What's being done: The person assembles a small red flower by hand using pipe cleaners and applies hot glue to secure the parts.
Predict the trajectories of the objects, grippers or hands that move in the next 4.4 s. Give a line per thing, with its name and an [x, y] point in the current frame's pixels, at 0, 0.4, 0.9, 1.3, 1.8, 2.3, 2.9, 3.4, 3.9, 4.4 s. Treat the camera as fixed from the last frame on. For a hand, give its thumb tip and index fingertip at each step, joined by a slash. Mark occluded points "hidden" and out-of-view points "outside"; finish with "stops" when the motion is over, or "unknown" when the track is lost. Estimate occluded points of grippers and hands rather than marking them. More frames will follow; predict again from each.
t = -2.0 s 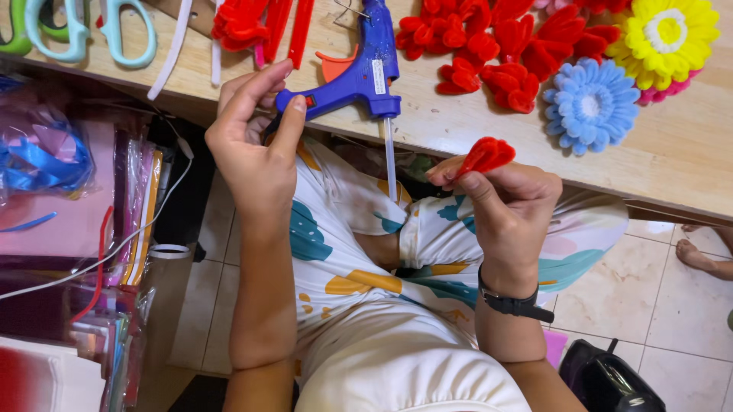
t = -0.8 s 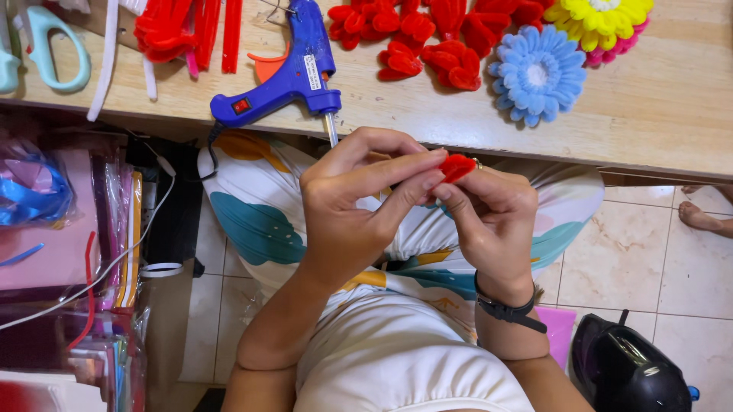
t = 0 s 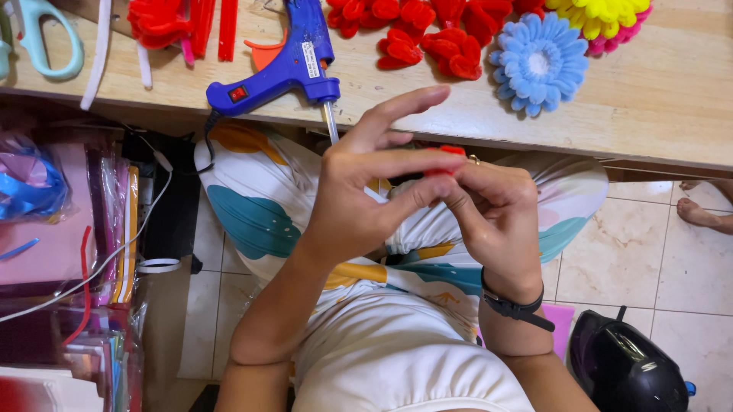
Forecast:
small red pipe cleaner flower: [448, 160] [447, 167] [442, 140] [456, 135] [443, 140] [441, 145] [456, 157] [450, 147] [452, 162] [438, 137]
left hand: [448, 177]/[462, 158] [454, 181]/[465, 153] [455, 133]/[444, 168] [468, 140]/[474, 142] [458, 139]/[453, 168] [452, 150]/[442, 186] [454, 163]/[453, 177] [453, 148]/[449, 168] [422, 150]/[437, 147] [423, 156]/[428, 139]
right hand: [436, 178]/[430, 192] [436, 178]/[429, 186] [453, 188]/[429, 165] [460, 166]/[449, 147] [456, 174]/[424, 158] [442, 176]/[425, 198] [447, 182]/[434, 205] [441, 176]/[432, 176] [443, 179]/[429, 194] [431, 177]/[448, 208]

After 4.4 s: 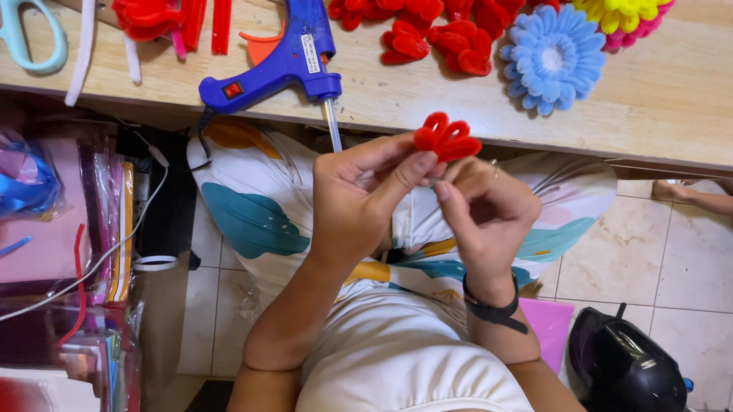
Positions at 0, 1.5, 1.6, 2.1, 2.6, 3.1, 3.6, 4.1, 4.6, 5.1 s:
small red pipe cleaner flower: [444, 138] [473, 152] [474, 152] [467, 166] [464, 170] [461, 151] [447, 142] [453, 143] [459, 146] [457, 137]
left hand: [429, 159]/[434, 140] [438, 170]/[448, 159] [435, 172]/[441, 176] [449, 146]/[446, 157] [456, 141]/[456, 154] [471, 164]/[489, 141] [470, 137]/[462, 168] [465, 148]/[472, 143] [481, 154]/[487, 145] [462, 144]/[461, 169]
right hand: [437, 180]/[454, 213] [452, 166]/[449, 173] [455, 170]/[448, 181] [449, 183]/[435, 202] [448, 188]/[437, 211] [452, 175]/[444, 203] [454, 171]/[441, 197] [443, 174]/[432, 199] [463, 170]/[438, 176] [452, 160]/[435, 189]

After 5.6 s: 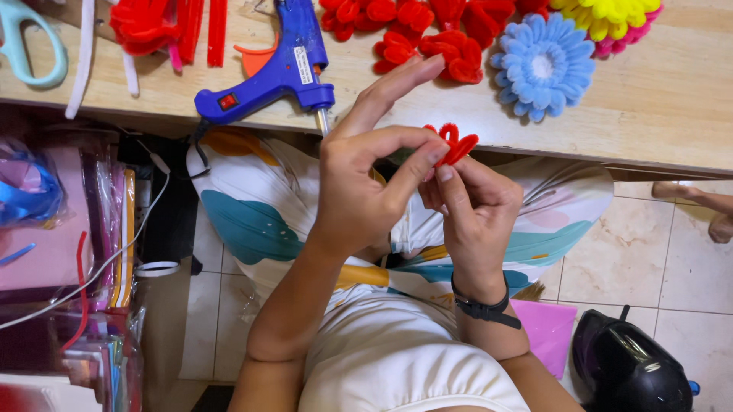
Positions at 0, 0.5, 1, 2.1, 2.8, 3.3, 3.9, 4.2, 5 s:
small red pipe cleaner flower: [451, 145] [449, 139] [448, 146] [465, 148] [446, 137] [445, 135] [440, 154] [421, 147] [424, 159]
left hand: [441, 137]/[447, 149] [432, 167]/[435, 143] [431, 167]/[438, 158] [445, 174]/[455, 154] [432, 156]/[426, 177] [420, 152]/[423, 176] [432, 149]/[431, 146] [436, 137]/[431, 152] [437, 150]/[428, 166]
right hand: [443, 162]/[428, 186] [441, 166]/[424, 176] [474, 167]/[476, 148] [453, 157]/[458, 140] [444, 137]/[436, 156] [425, 153]/[426, 135] [415, 166]/[418, 180] [418, 166]/[415, 175] [420, 173]/[419, 197]

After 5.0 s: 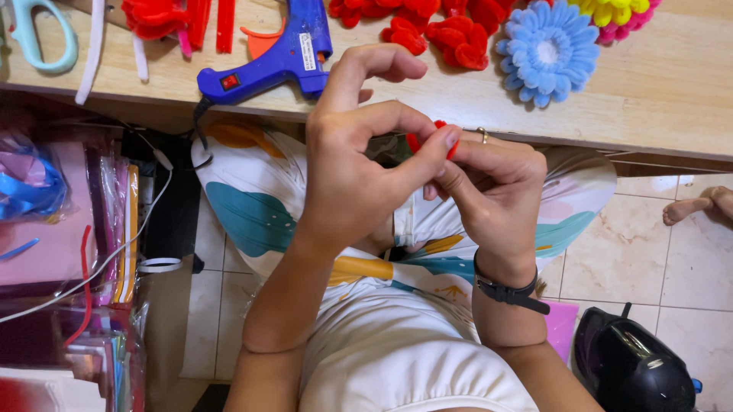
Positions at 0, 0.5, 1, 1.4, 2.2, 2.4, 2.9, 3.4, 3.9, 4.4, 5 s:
small red pipe cleaner flower: [433, 140] [425, 187] [431, 186] [429, 177] [431, 148] [430, 144] [425, 150] [418, 137] [436, 150] [430, 138] [446, 143]
left hand: [447, 129]/[438, 145] [430, 165]/[464, 169] [432, 164]/[454, 162] [420, 181]/[428, 168] [420, 138]/[421, 143] [426, 142]/[423, 144] [437, 136]/[427, 149] [415, 128]/[412, 132] [443, 139]/[423, 195] [445, 136]/[439, 170] [434, 138]/[448, 144]
right hand: [428, 155]/[427, 180] [429, 198]/[426, 214] [431, 198]/[423, 204] [428, 194]/[423, 201] [410, 172]/[414, 176] [409, 167]/[413, 171] [412, 170]/[416, 186] [417, 183]/[468, 125] [422, 176]/[413, 198] [424, 168]/[423, 201] [428, 164]/[425, 191]

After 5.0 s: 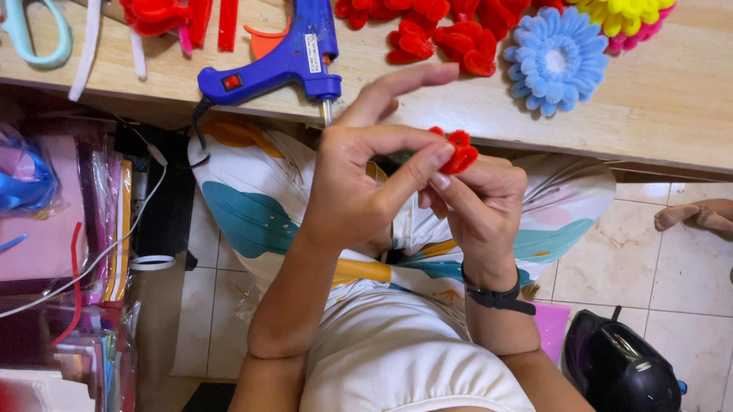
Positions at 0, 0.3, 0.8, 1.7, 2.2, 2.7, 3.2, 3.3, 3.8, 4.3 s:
small red pipe cleaner flower: [455, 151] [440, 148] [446, 165] [462, 180] [436, 163] [453, 191] [451, 181] [444, 168] [450, 175] [447, 174]
left hand: [444, 147]/[458, 153] [447, 140]/[454, 164] [444, 143]/[449, 170] [454, 158]/[458, 169] [435, 179]/[448, 159] [445, 210]/[446, 199] [438, 201]/[445, 190] [431, 189]/[441, 185] [439, 191]/[456, 189] [437, 190]/[440, 207]
right hand: [435, 172]/[430, 198] [431, 175]/[420, 198] [425, 185]/[426, 209] [442, 204]/[438, 217] [414, 199]/[421, 209] [475, 195]/[470, 179] [479, 181]/[472, 168] [484, 177]/[479, 162] [463, 187]/[454, 168] [462, 186]/[451, 165]

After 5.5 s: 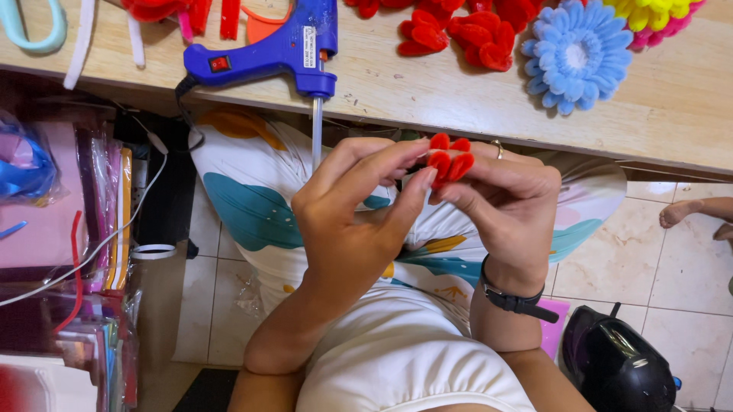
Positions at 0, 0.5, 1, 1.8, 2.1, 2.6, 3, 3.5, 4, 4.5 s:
small red pipe cleaner flower: [449, 158] [453, 166] [449, 159] [447, 162] [446, 161] [452, 167] [456, 168] [462, 167] [454, 155] [446, 134]
left hand: [425, 166]/[422, 144] [447, 177]/[441, 153] [442, 169]/[441, 147] [433, 181]/[446, 160] [427, 177]/[441, 162] [441, 177]/[438, 169] [444, 167]/[438, 174] [447, 177]/[458, 165] [448, 158]/[446, 156] [442, 134]/[440, 120]
right hand: [440, 192]/[440, 178] [441, 187]/[438, 173] [441, 181]/[437, 166] [442, 180]/[447, 180] [438, 178]/[443, 181] [440, 198]/[448, 189] [431, 194]/[443, 185] [447, 193]/[451, 188] [433, 182]/[443, 179] [446, 163]/[506, 91]

